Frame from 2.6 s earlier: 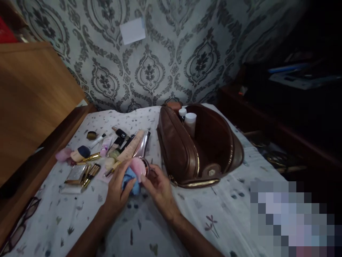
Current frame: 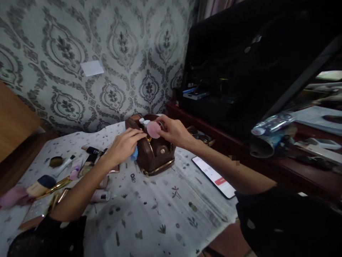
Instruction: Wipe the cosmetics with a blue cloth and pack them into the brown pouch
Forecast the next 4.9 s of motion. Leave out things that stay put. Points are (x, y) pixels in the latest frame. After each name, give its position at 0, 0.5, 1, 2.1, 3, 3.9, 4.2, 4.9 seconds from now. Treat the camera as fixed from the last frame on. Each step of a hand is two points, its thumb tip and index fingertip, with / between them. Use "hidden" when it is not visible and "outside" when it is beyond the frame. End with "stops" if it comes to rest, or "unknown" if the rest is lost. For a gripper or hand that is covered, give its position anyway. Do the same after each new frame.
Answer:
right hand: (157, 129)/(156, 121) (155, 137)/(153, 136) (154, 135)/(154, 135) unknown

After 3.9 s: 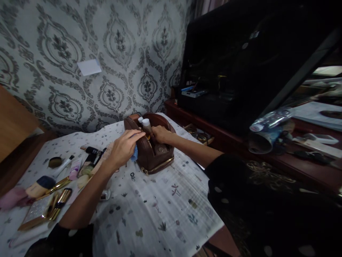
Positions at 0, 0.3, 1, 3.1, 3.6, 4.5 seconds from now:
blue cloth: (135, 153) (134, 154) (134, 153) (134, 153) (137, 154) (116, 191)
left hand: (135, 138)/(146, 134) (135, 139)/(145, 134) (134, 139)/(144, 134) (134, 140)/(144, 135) (133, 143)/(142, 133) (115, 184)/(121, 181)
right hand: (153, 137)/(150, 134) (152, 136)/(152, 133) (152, 136)/(153, 134) (152, 143)/(154, 145) (167, 170)/(158, 160) (115, 183)/(114, 187)

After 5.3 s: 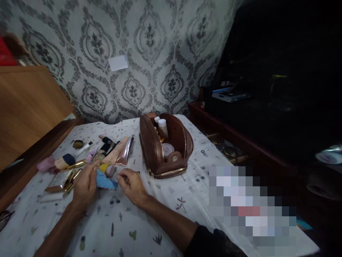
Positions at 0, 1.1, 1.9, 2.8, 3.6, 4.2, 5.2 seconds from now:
blue cloth: (105, 181) hidden hidden (96, 168) (102, 176) (102, 174) (115, 190)
black bottle with silver cap: (106, 141) (106, 141) (103, 145) (106, 146) (112, 169) (110, 172) (118, 169)
left hand: (95, 169)/(101, 162) (97, 143)/(102, 137) (99, 146)/(101, 139) (107, 150)/(108, 141) (95, 155)/(96, 158) (102, 160)/(104, 160) (113, 165)/(115, 161)
right hand: (117, 177)/(118, 182) (119, 175)/(120, 181) (121, 176)/(121, 181) (117, 173)/(118, 180) (116, 174)/(121, 175) (116, 174)/(122, 176) (116, 173)/(120, 169)

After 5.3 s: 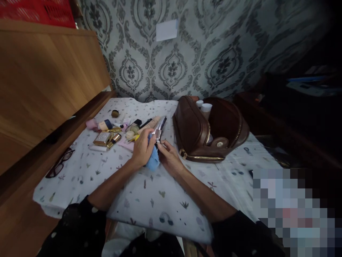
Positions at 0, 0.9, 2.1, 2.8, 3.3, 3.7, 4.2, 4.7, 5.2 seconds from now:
blue cloth: (153, 157) (147, 152) (146, 151) (145, 150) (144, 148) (144, 148) (144, 148) (143, 147) (142, 146)
left hand: (154, 135)/(155, 132) (157, 138)/(154, 127) (155, 135)/(150, 126) stops

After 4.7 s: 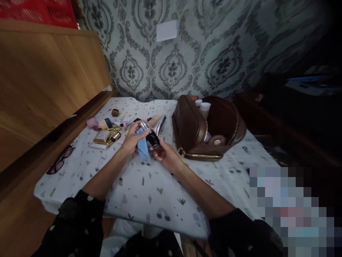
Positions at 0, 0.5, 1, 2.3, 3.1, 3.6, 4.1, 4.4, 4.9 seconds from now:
blue cloth: (142, 144) (141, 144) (142, 144) (149, 141) (151, 141) (152, 141) (150, 140) (156, 146) (150, 139)
black bottle with silver cap: (151, 136) (150, 137) (150, 142) (153, 151) (146, 146) (152, 129) (153, 129) (163, 137) (163, 143)
right hand: (157, 139)/(155, 142) (156, 141)/(153, 146) (154, 140)/(153, 152) (151, 142)/(151, 151) (147, 150)/(147, 150) (152, 145)/(152, 145) (158, 139)/(158, 140) (157, 144)/(159, 143) (169, 140)/(167, 140)

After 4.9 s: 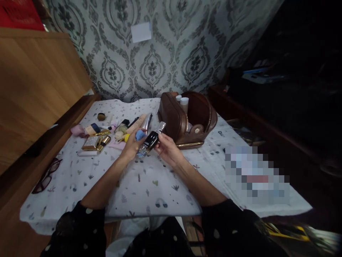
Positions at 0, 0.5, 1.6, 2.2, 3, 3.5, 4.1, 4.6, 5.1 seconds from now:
blue cloth: (140, 137) (145, 138) (146, 142) (148, 141) (153, 143) (146, 141) (156, 142) (181, 113) (182, 129)
black bottle with silver cap: (152, 139) (156, 136) (158, 133) (158, 134) (162, 133) (159, 134) (176, 128) (222, 96) (200, 100)
left hand: (149, 135)/(146, 131) (155, 144)/(153, 135) (153, 143)/(152, 137) (153, 147)/(152, 132) (155, 143)/(155, 131) (154, 144)/(152, 136) (153, 127)/(154, 124) (187, 110)/(185, 112) (179, 130)/(189, 122)
right hand: (156, 135)/(155, 135) (158, 133)/(156, 132) (162, 130)/(159, 130) (157, 133)/(157, 130) (156, 137)/(159, 132) (159, 134)/(160, 131) (182, 128)/(178, 120) (225, 98)/(223, 94) (196, 105)/(200, 101)

